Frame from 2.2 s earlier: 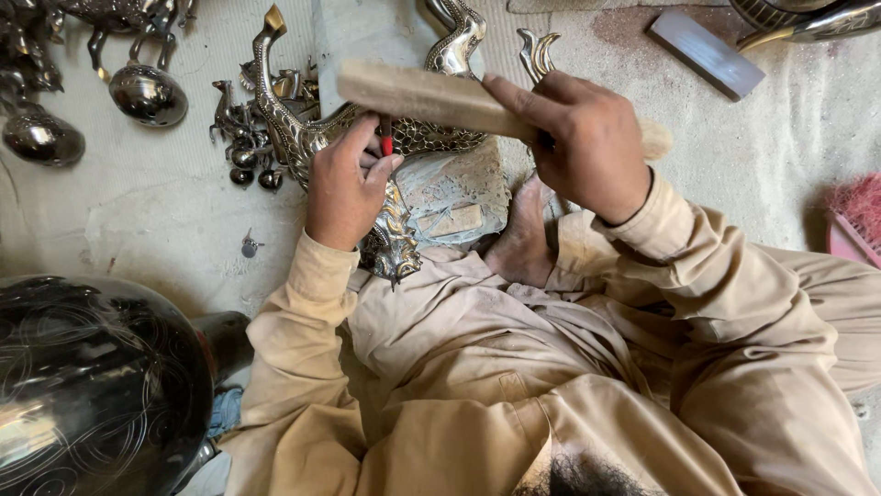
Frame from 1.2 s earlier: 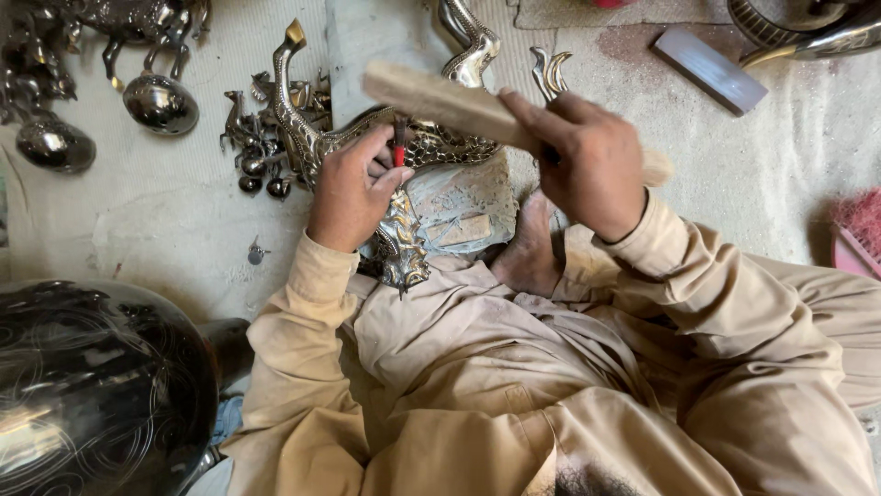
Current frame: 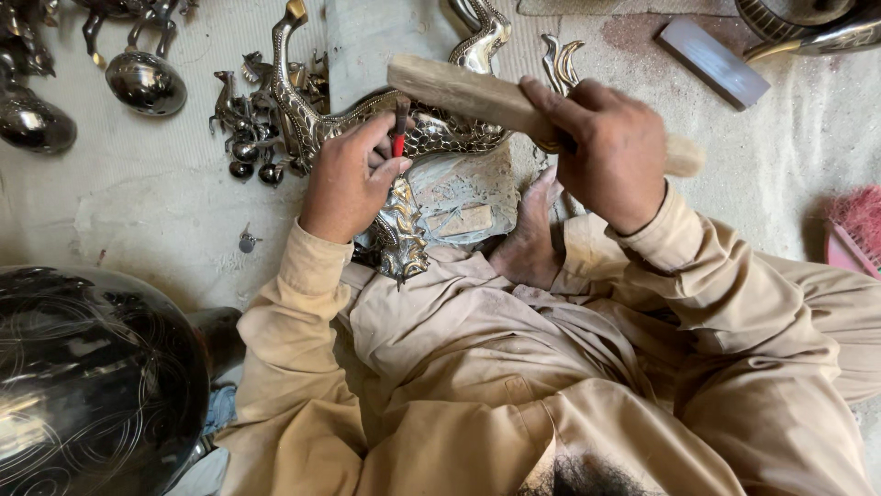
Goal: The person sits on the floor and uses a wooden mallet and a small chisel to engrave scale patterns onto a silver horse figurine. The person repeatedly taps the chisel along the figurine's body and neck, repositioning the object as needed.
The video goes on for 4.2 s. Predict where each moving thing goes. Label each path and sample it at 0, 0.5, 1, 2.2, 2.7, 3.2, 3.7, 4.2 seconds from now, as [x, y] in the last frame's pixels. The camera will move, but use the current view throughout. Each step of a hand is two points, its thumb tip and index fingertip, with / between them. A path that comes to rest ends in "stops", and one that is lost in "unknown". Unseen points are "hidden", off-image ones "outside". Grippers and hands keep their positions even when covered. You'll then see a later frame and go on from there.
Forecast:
wooden mallet stick: [542, 114] [521, 107] [505, 104] [508, 108] [514, 117] [534, 125] [510, 101] [525, 115]
right hand: [542, 123]/[524, 77] [542, 136]/[526, 72] [537, 147]/[522, 78] [548, 148]/[528, 86] [559, 136]/[529, 89] [562, 131]/[537, 98] [560, 133]/[529, 90] [560, 125]/[527, 87]

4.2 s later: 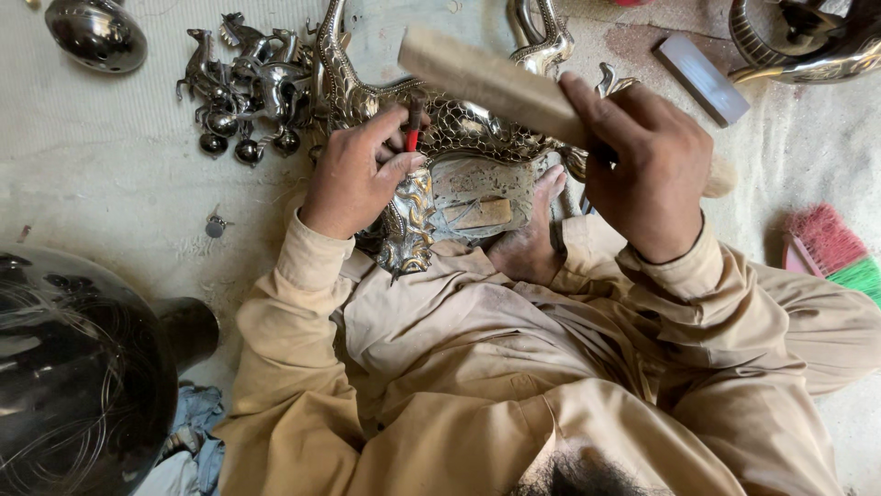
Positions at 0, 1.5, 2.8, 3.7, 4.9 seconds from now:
wooden mallet stick: [566, 113] [549, 103] [556, 125] [513, 111] [458, 86]
small chisel with red band: [413, 138] [415, 138] [416, 142] [364, 158] [354, 157]
left hand: [422, 158]/[420, 121] [417, 162]/[417, 115] [415, 165]/[421, 126] [389, 172]/[362, 140] [383, 166]/[359, 146]
right hand: [597, 127]/[577, 83] [572, 146]/[568, 95] [567, 161]/[574, 92] [558, 147]/[522, 71] [457, 98]/[375, 48]

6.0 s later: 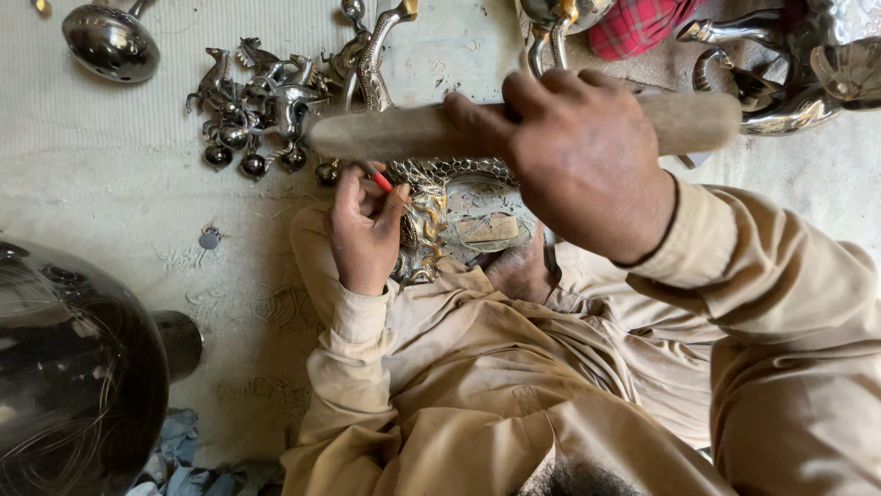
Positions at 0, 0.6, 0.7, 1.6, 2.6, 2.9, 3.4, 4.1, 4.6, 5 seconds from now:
wooden mallet stick: [523, 128] [532, 136] [526, 130] [496, 124] [545, 140] [503, 135] [551, 154] [538, 152] [507, 157] [497, 154]
small chisel with red band: [380, 179] [383, 182] [383, 182] [383, 186] [388, 189] [387, 190] [392, 192] [393, 195] [397, 200] [397, 203]
left hand: [405, 186]/[384, 170] [406, 190]/[385, 172] [406, 188]/[385, 174] [406, 193]/[388, 171] [410, 198]/[392, 179] [410, 199]/[394, 177] [413, 199]/[398, 188] [414, 205]/[398, 185] [417, 207]/[402, 202] [418, 210]/[405, 197]
right hand: [507, 127]/[456, 84] [523, 135]/[462, 97] [518, 138]/[457, 88] [525, 146]/[467, 92] [534, 148]/[472, 100] [542, 156]/[476, 103] [537, 163]/[482, 110] [545, 163]/[487, 109] [541, 167]/[491, 128] [551, 169]/[496, 121]

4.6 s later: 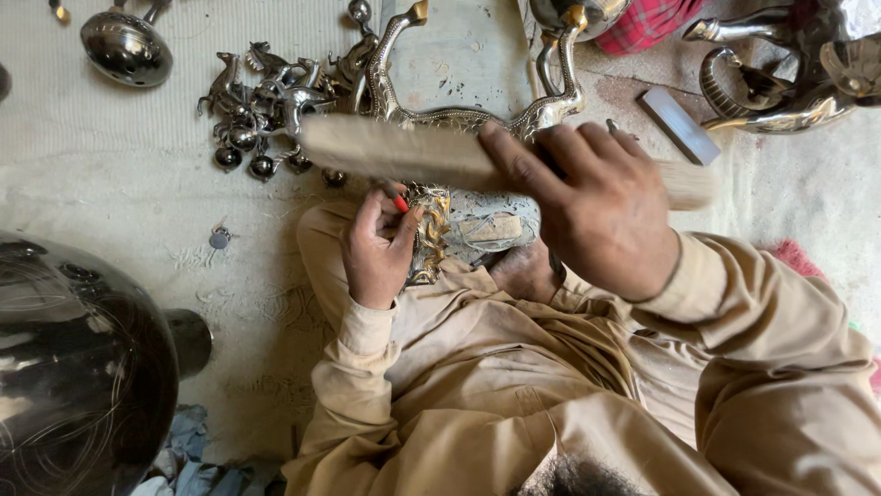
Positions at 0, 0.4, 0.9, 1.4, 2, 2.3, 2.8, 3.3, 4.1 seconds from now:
wooden mallet stick: [507, 163] [497, 160] [540, 174] [551, 174] [548, 180] [545, 176] [534, 180] [542, 193] [547, 199]
small chisel with red band: [399, 203] [399, 206] [403, 208] [405, 209] [412, 215] [411, 215] [413, 218] [416, 224] [418, 225]
left hand: [420, 210]/[404, 205] [420, 213]/[407, 200] [421, 213]/[406, 207] [423, 217]/[409, 214] [426, 220]/[415, 209] [425, 224]/[415, 210] [428, 226]/[418, 219] [427, 229]/[418, 221] [431, 233]/[418, 225]
right hand: [541, 173]/[491, 134] [551, 174]/[496, 128] [545, 178]/[499, 132] [552, 176]/[501, 141] [557, 179]/[503, 141] [568, 184]/[517, 141] [567, 186]/[519, 154] [567, 194]/[522, 154] [583, 209]/[534, 167]

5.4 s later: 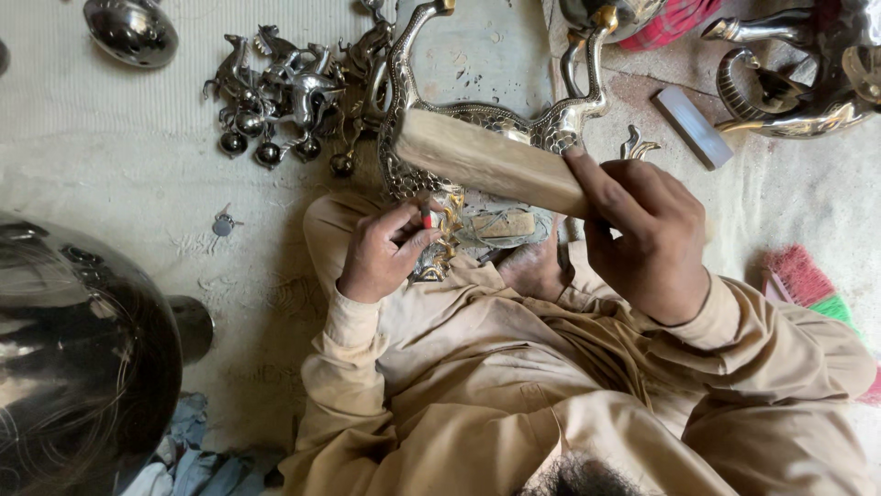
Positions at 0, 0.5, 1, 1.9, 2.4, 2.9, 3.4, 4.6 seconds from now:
wooden mallet stick: [551, 182] [557, 187] [577, 202] [659, 195] [679, 73] [651, 76] [666, 148] [671, 194]
small chisel with red band: [427, 219] [428, 219] [431, 218] [370, 78] [325, 112] [346, 134] [495, 176] [525, 186]
large silver horse figurine with engraved scales: [478, 142] [478, 142] [478, 142] [481, 149] [466, 114] [478, 102] [514, 108] [514, 108]
left hand: [438, 231]/[437, 208] [436, 234]/[436, 215] [436, 237]/[441, 206] [376, 87]/[390, 98] [336, 127]/[349, 119] [359, 145]/[368, 133] [511, 192]/[501, 163] [529, 207]/[542, 166]
right hand: [589, 204]/[559, 162] [593, 203]/[556, 166] [601, 205]/[568, 164] [612, 209]/[616, 210] [629, 93]/[639, 85] [609, 86]/[625, 83] [629, 203]/[642, 163] [692, 234]/[700, 172]

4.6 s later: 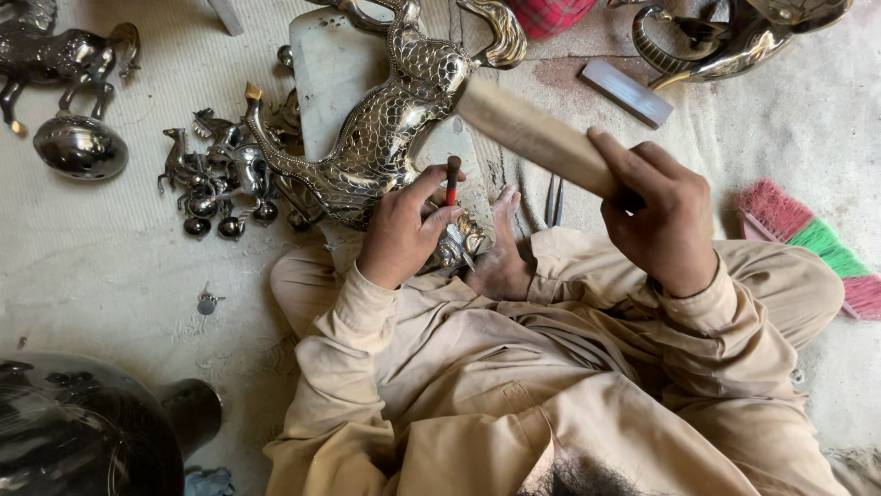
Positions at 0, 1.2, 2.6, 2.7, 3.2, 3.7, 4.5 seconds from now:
wooden mallet stick: [578, 163] [590, 174] [578, 178] [587, 191] [576, 187] [573, 179] [573, 197]
small chisel with red band: [452, 192] [455, 200] [458, 206] [459, 209] [457, 212] stops
left hand: [462, 210]/[460, 170] [461, 220]/[461, 180] [458, 227]/[463, 189] [458, 228]/[464, 190] [457, 228]/[460, 193] [456, 228]/[461, 192] [453, 234]/[460, 201]
right hand: [614, 193]/[592, 136] [613, 198]/[588, 152] [601, 209]/[587, 159] [602, 206]/[584, 160] [598, 213]/[577, 165] [594, 210]/[579, 161] [594, 214]/[589, 165]

